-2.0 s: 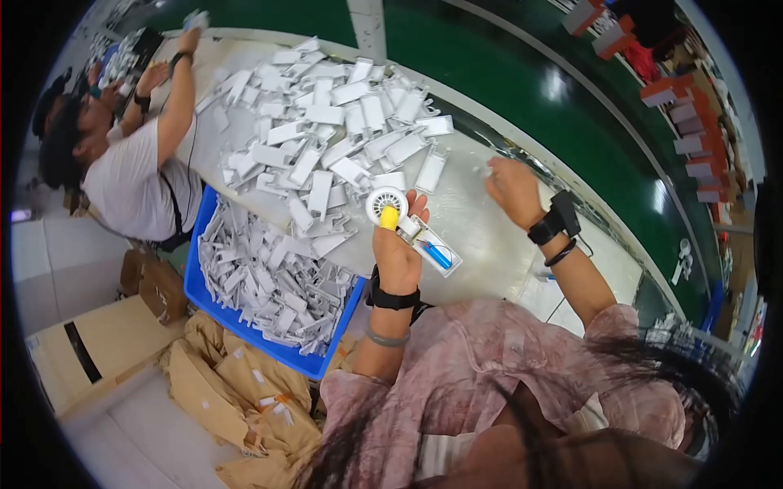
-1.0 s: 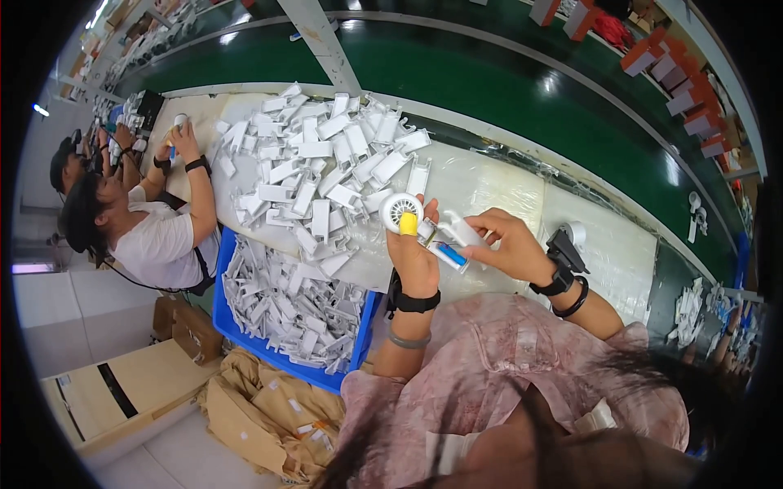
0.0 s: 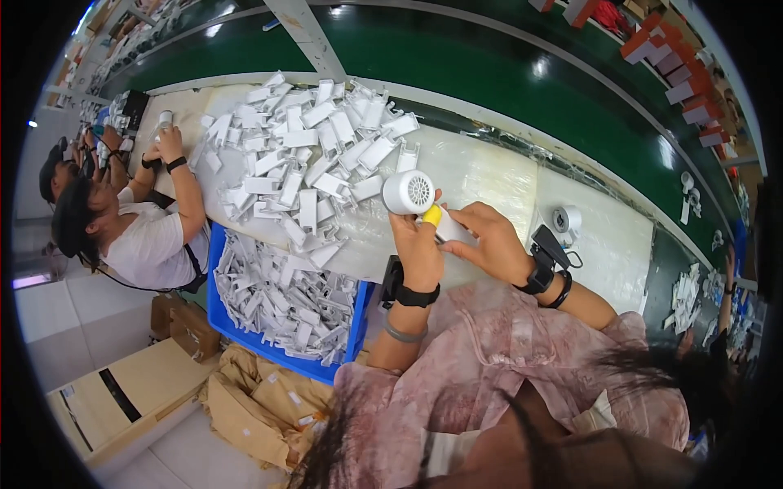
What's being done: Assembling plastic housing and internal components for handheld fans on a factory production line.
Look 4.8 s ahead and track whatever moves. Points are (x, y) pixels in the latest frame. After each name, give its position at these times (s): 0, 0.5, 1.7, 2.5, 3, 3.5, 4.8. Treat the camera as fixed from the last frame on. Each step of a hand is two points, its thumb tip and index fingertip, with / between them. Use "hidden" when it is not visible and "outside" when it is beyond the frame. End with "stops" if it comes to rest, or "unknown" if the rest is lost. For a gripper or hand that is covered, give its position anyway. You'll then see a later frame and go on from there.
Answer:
white handheld fan with blue battery: (428, 208) (431, 210) (515, 45) (562, 56) stops
white handheld fan with blue battery: (565, 226) (565, 226) (565, 226) (560, 252) (548, 267) (540, 270) (560, 252)
left hand: (434, 215)/(412, 190) (431, 207)/(409, 186) (450, 76)/(436, 59) (529, 266)/(535, 259) (526, 248)/(531, 262) (504, 278)/(510, 256) (525, 270)/(534, 261)
right hand: (450, 248)/(454, 212) (470, 232)/(455, 238) (568, 244)/(564, 239) (560, 253)/(559, 238) (545, 269)/(544, 257) (540, 281)/(539, 266) (568, 246)/(553, 218)

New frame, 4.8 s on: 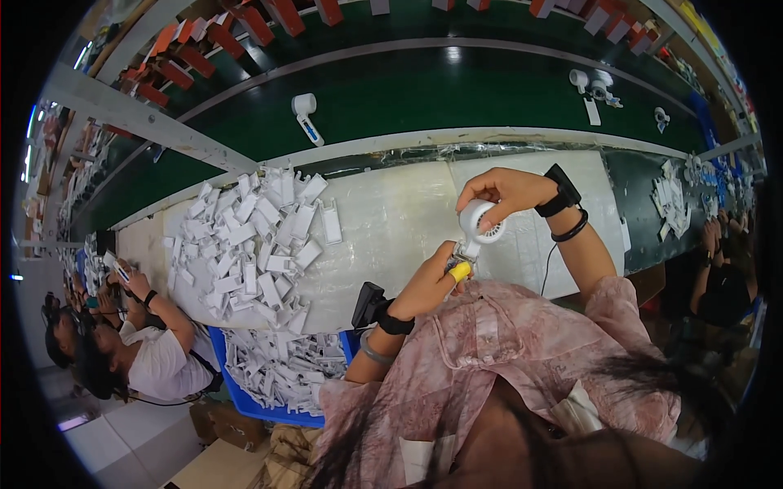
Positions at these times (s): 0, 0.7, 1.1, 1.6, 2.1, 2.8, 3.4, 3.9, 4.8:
white handheld fan with blue battery: (471, 244) (460, 242) (458, 247) (447, 249) (406, 239) (337, 302) (320, 311) (354, 267) (365, 272)
white plastic handle cover: (332, 224) (332, 224) (332, 224) (332, 224) (332, 224) (332, 224) (342, 222) (390, 252) (399, 261)
left hand: (460, 270)/(467, 258) (460, 256)/(465, 248) (453, 258)/(463, 250) (432, 214)/(454, 213) (392, 221)/(401, 209) (331, 289)/(339, 277) (323, 296)/(325, 285) (350, 249)/(350, 241) (368, 245)/(365, 238)
right hand: (484, 232)/(462, 212) (457, 228)/(447, 214) (455, 233)/(447, 218) (428, 192)/(424, 203) (443, 245)/(429, 235) (349, 229)/(360, 219) (354, 228)/(351, 223) (400, 261)/(393, 237) (402, 274)/(401, 244)

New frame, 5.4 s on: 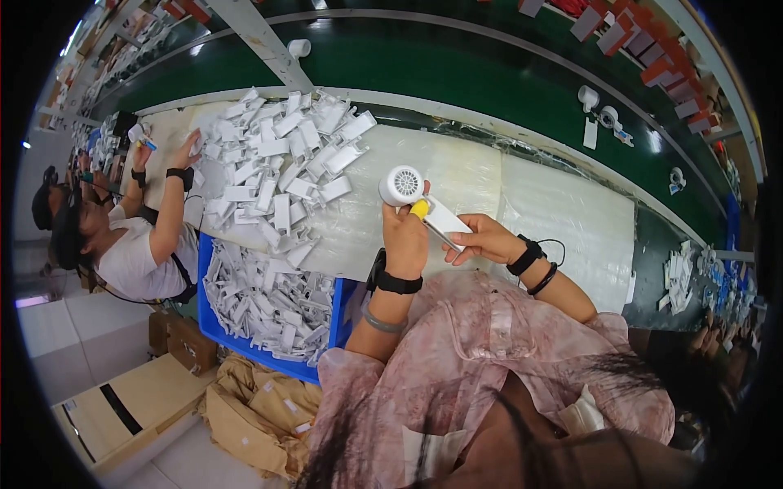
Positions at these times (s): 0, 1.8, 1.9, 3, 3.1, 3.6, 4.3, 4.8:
white handheld fan with blue battery: (421, 203) (400, 42) (389, 42) (373, 38) stops
white handheld fan with loose wired handle: (590, 117) (590, 117) (590, 117) (509, 165) (516, 188) (508, 217) (517, 206) (530, 206)
left hand: (420, 205)/(405, 180) (372, 82)/(357, 69) (359, 88)/(344, 74) (504, 198)/(504, 180) (516, 207)/(515, 189) (486, 197)/(498, 181) (501, 207)/(514, 197) (505, 221)/(524, 206)
right hand: (453, 231)/(444, 234) (516, 199)/(509, 202) (531, 173)/(524, 174) (513, 212)/(515, 194) (512, 205)/(513, 179) (520, 243)/(501, 247) (528, 214)/(535, 204) (525, 223)/(532, 217)

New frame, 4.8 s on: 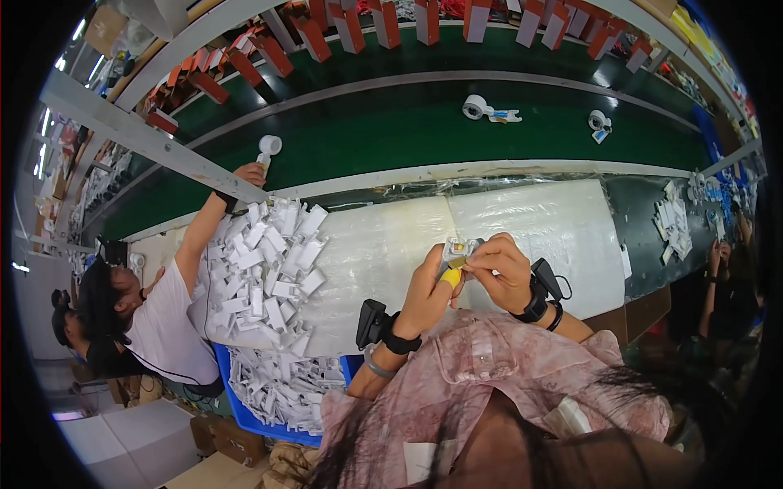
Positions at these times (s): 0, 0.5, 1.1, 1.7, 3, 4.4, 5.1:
white handheld fan with loose wired handle: (460, 259) (462, 262) (458, 264) (446, 260) (272, 157) (272, 157) hidden
white handheld fan with loose wired handle: (489, 111) (489, 111) (489, 111) (489, 111) (438, 118) (428, 301) (436, 327)
left hand: (449, 276)/(463, 254) (450, 278)/(463, 255) (458, 276)/(462, 253) (442, 257)/(451, 257) (439, 249)/(446, 247) (422, 270)/(427, 235) (449, 298)/(462, 279)
right hand: (471, 268)/(472, 263) (473, 269)/(473, 264) (473, 271)/(473, 264) (458, 260)/(458, 256) (462, 146)/(471, 137) (448, 274)/(443, 271) (461, 271)/(465, 263)

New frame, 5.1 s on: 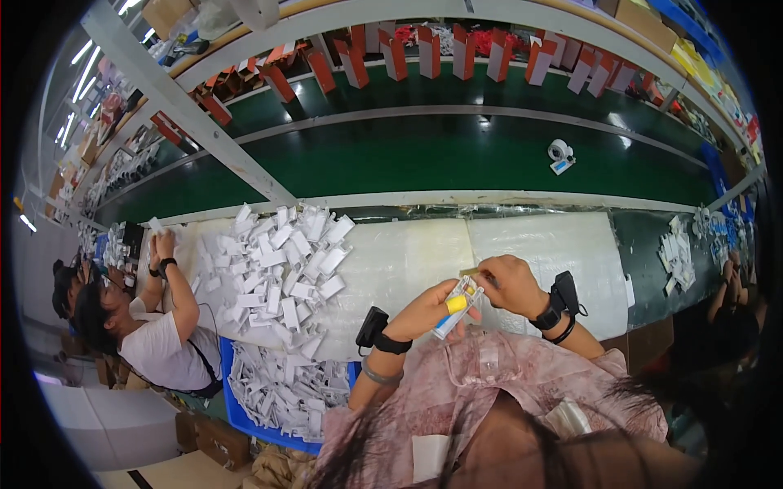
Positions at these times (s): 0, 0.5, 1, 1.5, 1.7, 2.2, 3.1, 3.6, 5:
white handheld fan with loose wired handle: (465, 303) (472, 284) (466, 277) (460, 270) (463, 265) (468, 257) (471, 268) (469, 277) (454, 276)
left hand: (467, 302)/(479, 288) (460, 303)/(464, 292) (458, 285)/(467, 277) (457, 284)/(467, 266) (459, 287)/(469, 264) (467, 287)/(472, 267) (470, 291)/(470, 280) (469, 299)/(471, 288) (450, 273)/(455, 277)
right hand: (478, 280)/(482, 272) (481, 274)/(485, 267) (482, 280)/(482, 273) (484, 283)/(481, 276) (486, 280)/(484, 272) (485, 281)/(483, 272) (482, 285)/(481, 279) (482, 289)/(481, 283) (467, 286)/(466, 272)

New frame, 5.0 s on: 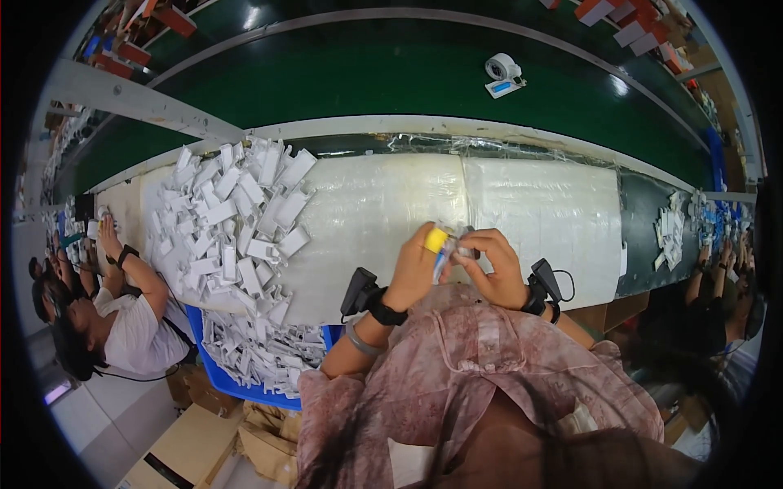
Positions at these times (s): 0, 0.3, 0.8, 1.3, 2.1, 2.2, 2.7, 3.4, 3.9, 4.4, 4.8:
white handheld fan with loose wired handle: (450, 249) (373, 149) (260, 84) (260, 84) (260, 84) (260, 84) (260, 84) hidden hidden hidden hidden
white handheld fan with loose wired handle: (504, 77) (504, 77) (504, 77) (466, 122) (475, 285) (476, 293) (472, 283) (480, 296) (472, 296) stops
left hand: (443, 239)/(449, 242) (343, 126)/(374, 141) (324, 124)/(331, 118) (446, 211)/(429, 175) (475, 293)/(482, 256) (475, 301)/(482, 258) (449, 255)/(457, 234) (470, 290)/(479, 254) (468, 295)/(471, 254) (473, 296)/(477, 258) (474, 294)/(476, 257)
right hand: (464, 258)/(466, 243) (484, 209)/(485, 192) (515, 96)/(506, 81) (480, 139)/(477, 124) (475, 282)/(469, 269) (473, 288)/(472, 277) (492, 269)/(498, 260) (491, 285)/(496, 281) (484, 283)/(487, 284) stops

